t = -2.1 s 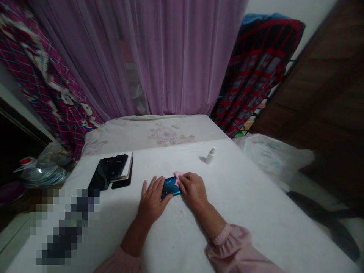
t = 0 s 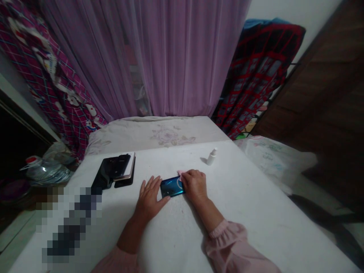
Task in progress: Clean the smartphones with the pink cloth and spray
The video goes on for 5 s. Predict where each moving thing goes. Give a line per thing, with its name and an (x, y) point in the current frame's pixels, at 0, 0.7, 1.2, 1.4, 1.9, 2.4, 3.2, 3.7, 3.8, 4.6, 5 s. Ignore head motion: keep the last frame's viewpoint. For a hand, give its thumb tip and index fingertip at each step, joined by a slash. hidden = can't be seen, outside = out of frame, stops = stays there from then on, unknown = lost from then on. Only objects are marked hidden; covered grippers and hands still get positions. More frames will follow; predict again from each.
small pink cloth: (181, 177) (186, 175) (192, 179) (186, 182) (187, 182) (192, 178) (190, 173) (192, 176) (190, 173) stops
right hand: (181, 176)/(181, 178) (189, 177)/(188, 176) (194, 182)/(192, 180) (187, 186)/(186, 185) (188, 185)/(187, 185) (195, 182)/(193, 181) (191, 172)/(191, 173) stops

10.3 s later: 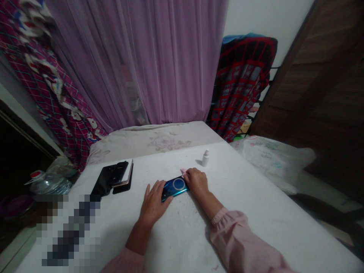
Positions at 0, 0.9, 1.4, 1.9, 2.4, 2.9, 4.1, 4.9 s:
blue smartphone with white ring: (175, 187) (173, 188) (178, 190) (184, 186) (183, 184) (182, 186) (179, 186) (176, 190)
small pink cloth: (184, 173) (177, 169) (190, 173) (178, 167) (184, 174) (182, 172) (189, 174) (179, 180)
left hand: (169, 196)/(166, 182) (169, 198)/(165, 184) (177, 208)/(174, 194) (189, 203)/(187, 184) (189, 203)/(187, 183) (189, 204)/(185, 183) (189, 203)/(182, 185) (181, 203)/(181, 188)
right hand: (185, 174)/(187, 174) (178, 169)/(180, 170) (191, 172)/(192, 174) (179, 167)/(180, 167) (185, 174)/(185, 175) (183, 172)/(183, 173) (190, 175)/(190, 177) (181, 181)/(179, 180)

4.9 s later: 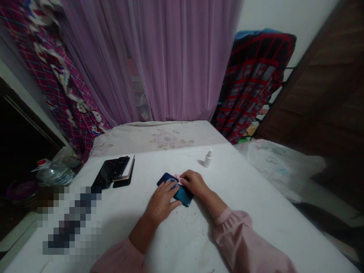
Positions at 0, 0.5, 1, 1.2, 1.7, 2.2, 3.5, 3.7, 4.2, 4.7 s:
small pink cloth: (179, 179) (180, 180) (191, 176) (191, 174) (182, 174) (182, 173) (190, 179) (185, 175) (180, 172) (181, 177)
left hand: (180, 202)/(181, 188) (180, 202)/(180, 188) (178, 200)/(180, 182) (176, 193)/(171, 179) (174, 193)/(171, 180) (174, 193)/(171, 180) (171, 190)/(166, 181) (170, 199)/(171, 186) (175, 204)/(176, 185) (176, 203)/(177, 185)
right hand: (181, 180)/(179, 179) (182, 181)/(181, 180) (192, 175)/(192, 177) (192, 172)/(191, 175) (182, 174)/(182, 176) (182, 173)/(183, 175) (193, 178)/(192, 180) (187, 175)/(186, 176) (182, 172)/(181, 173) (182, 177)/(181, 178)

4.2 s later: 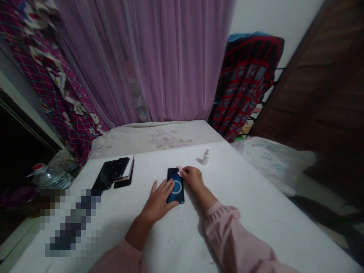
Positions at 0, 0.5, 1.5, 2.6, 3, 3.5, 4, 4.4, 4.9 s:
small pink cloth: (180, 171) (180, 175) (196, 178) (187, 177) (161, 180) (165, 178) (182, 183) (186, 175) (180, 175)
left hand: (176, 202)/(176, 184) (177, 200)/(177, 183) (174, 183)/(177, 175) (160, 195)/(157, 182) (162, 195)/(160, 182) (163, 194)/(161, 182) (163, 178)/(164, 179) (176, 198)/(167, 182) (165, 194)/(165, 177)
right hand: (181, 171)/(181, 172) (181, 175)/(180, 176) (195, 175)/(193, 178) (187, 176)/(184, 175) (163, 180)/(160, 180) (169, 179)/(166, 178) (184, 185)/(182, 183) (189, 176)/(186, 175) (182, 179)/(180, 178)

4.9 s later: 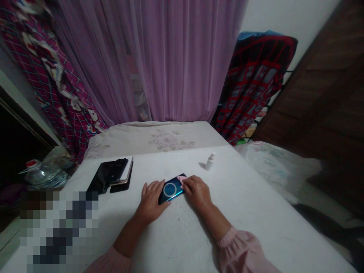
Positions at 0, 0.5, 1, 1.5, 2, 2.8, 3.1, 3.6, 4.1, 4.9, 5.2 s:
small pink cloth: (182, 180) (184, 179) (182, 176) (184, 174) (181, 176) (170, 180) (185, 177) (184, 176) (184, 176) stops
left hand: (165, 200)/(165, 181) (164, 200)/(166, 182) (163, 201)/(166, 182) (165, 202)/(166, 184) (165, 202)/(168, 184) (167, 199)/(169, 182) (168, 199)/(168, 182) (168, 199)/(168, 181) (167, 198)/(167, 181) (117, 215)/(114, 203) (76, 226)/(55, 224)
right hand: (184, 185)/(181, 184) (186, 181)/(183, 180) (183, 179)/(181, 178) (185, 177)/(183, 177) (182, 178)/(181, 177) (174, 181)/(170, 179) (187, 177)/(185, 176) (187, 178)/(186, 176) (187, 180)/(185, 177) (185, 181)/(182, 179) (184, 181)/(182, 179)

